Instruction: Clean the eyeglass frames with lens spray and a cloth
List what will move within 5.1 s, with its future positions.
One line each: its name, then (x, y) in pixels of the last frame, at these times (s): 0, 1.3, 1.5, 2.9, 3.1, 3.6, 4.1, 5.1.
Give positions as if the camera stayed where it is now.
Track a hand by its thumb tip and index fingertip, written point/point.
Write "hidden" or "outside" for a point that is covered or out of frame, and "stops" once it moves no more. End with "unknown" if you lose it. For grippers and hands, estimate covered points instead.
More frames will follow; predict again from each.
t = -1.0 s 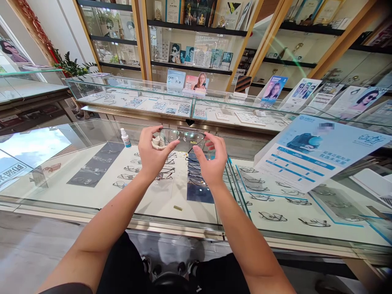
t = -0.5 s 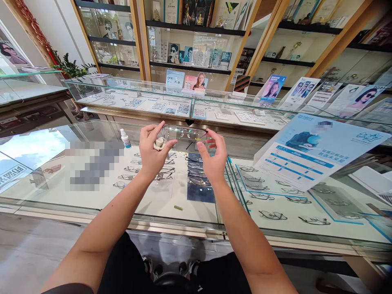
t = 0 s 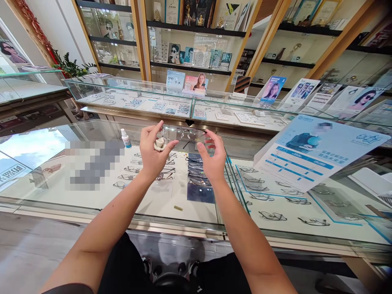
left hand: (178, 141)/(165, 121) (179, 140)/(167, 128) (179, 140)/(166, 129) (182, 142)/(169, 128) (182, 142)/(169, 128) (181, 141)/(168, 129) (181, 143)/(165, 127) (180, 141)/(165, 125)

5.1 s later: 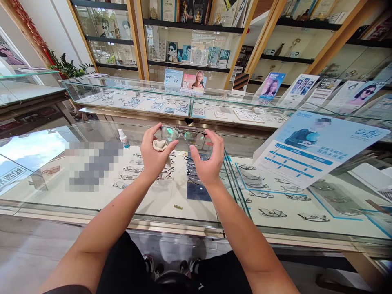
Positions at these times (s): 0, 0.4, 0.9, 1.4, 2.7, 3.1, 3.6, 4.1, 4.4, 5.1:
right hand: (193, 146)/(204, 130) (204, 144)/(202, 127) (206, 140)/(201, 129) (207, 137)/(201, 133) (208, 135)/(204, 139) (212, 136)/(207, 138) (207, 136)/(203, 138) (211, 137)/(207, 138) (211, 138)/(207, 138) (207, 137)/(202, 139)

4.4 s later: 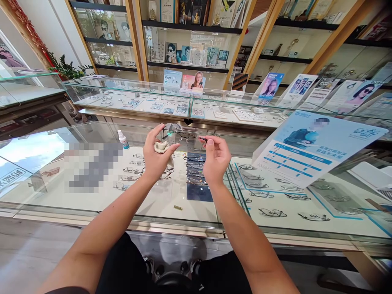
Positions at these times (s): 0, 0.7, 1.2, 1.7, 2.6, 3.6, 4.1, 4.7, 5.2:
dark thin-rimmed eyeglasses: (183, 135) (183, 140) (183, 141) (181, 143) (182, 137) (189, 142) (199, 150) stops
beige cleaning cloth: (161, 148) (159, 147) (160, 146) (167, 152) (171, 167) (172, 163) (183, 157) (182, 157) (125, 166)
left hand: (180, 144)/(165, 126) (179, 144)/(163, 129) (178, 145)/(168, 126) (184, 154)/(180, 132) (186, 147)/(183, 150) (187, 145)/(185, 146) (198, 151)/(196, 150) (197, 150)/(195, 147) (137, 153)/(134, 150)
right hand: (210, 138)/(206, 138) (206, 137)/(201, 140) (203, 139)/(198, 142) (187, 151)/(188, 152) (186, 149)/(184, 149) (225, 144)/(228, 144) (225, 149)/(227, 147) stops

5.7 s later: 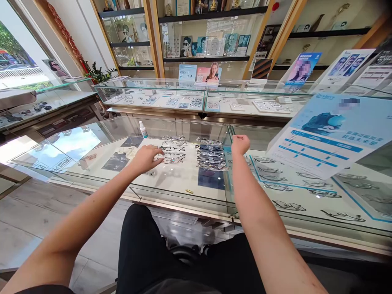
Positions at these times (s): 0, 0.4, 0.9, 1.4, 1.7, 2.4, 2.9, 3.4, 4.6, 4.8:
rose-gold round eyeglasses: (171, 161) (174, 160) (194, 136) (192, 133) (193, 133) (195, 137) (196, 140) (196, 141) (190, 129) (190, 130)
left hand: (163, 158)/(162, 156) (167, 161)/(168, 162) (195, 137)/(190, 140) (194, 133)/(191, 137) (195, 133)/(192, 137) (196, 139)/(193, 141) (196, 142)/(194, 144) (197, 142)/(195, 145) (190, 128)/(188, 132) (192, 129)/(189, 133)
right hand: (234, 138)/(235, 137) (234, 136)/(234, 137) (235, 138)/(235, 140) (211, 134)/(212, 137) (199, 137)/(200, 138) (194, 142)/(198, 144) (195, 145)/(197, 146) (197, 146)/(198, 146) (208, 132)/(208, 134) (198, 139)/(199, 140)

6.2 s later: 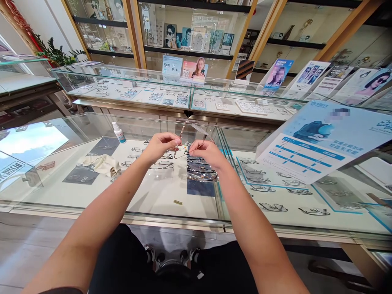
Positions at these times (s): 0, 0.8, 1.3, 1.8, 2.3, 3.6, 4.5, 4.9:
rose-gold round eyeglasses: (180, 140) (168, 129) (170, 127) (177, 133) (179, 134) (188, 144) (190, 140) (192, 141)
small white lens spray bottle: (119, 132) (119, 132) (119, 132) (119, 132) (119, 132) hidden (128, 122) (167, 132)
left hand: (183, 141)/(179, 143) (170, 128)/(167, 132) (172, 130)/(168, 133) (178, 138)/(175, 141) (181, 140)/(176, 143) unknown
right hand: (189, 154)/(191, 152) (187, 151)/(189, 149) (212, 132)/(214, 134) (213, 129)/(215, 127) (207, 133)/(208, 121) (189, 142)/(185, 139) (191, 140)/(187, 140) (192, 139)/(187, 146)

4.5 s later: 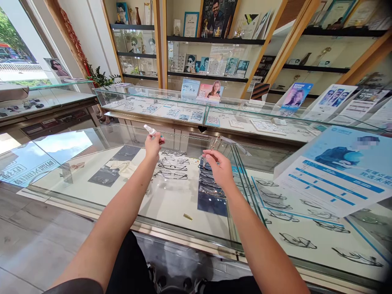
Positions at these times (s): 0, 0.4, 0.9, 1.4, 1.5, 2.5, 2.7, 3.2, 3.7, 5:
rose-gold round eyeglasses: (205, 154) (207, 156) (204, 156) (199, 156) (199, 156) (208, 152) (209, 152) (208, 154) (209, 153) (215, 150)
beige cleaning cloth: (122, 168) (122, 168) (122, 168) (122, 168) (122, 168) (122, 168) (122, 168) (122, 168) (122, 168) (135, 168)
small white lens spray bottle: (153, 134) (187, 145) (187, 153) (190, 157) (190, 156) (194, 161) (184, 150) (158, 145) (143, 142) (146, 146)
left hand: (162, 132)/(158, 135) (190, 147)/(192, 146) (184, 135)/(188, 155) (193, 148)/(192, 160) (193, 147)/(191, 159) (199, 156)/(193, 167) (187, 141)/(185, 155) unknown
right hand: (207, 155)/(202, 153) (208, 154)/(203, 159) (201, 157)/(197, 163) (199, 159)/(193, 165) (200, 159)/(194, 165) (208, 152)/(202, 156) (208, 152)/(202, 155) (209, 153)/(202, 156) (210, 152)/(203, 155) (217, 149)/(209, 151)

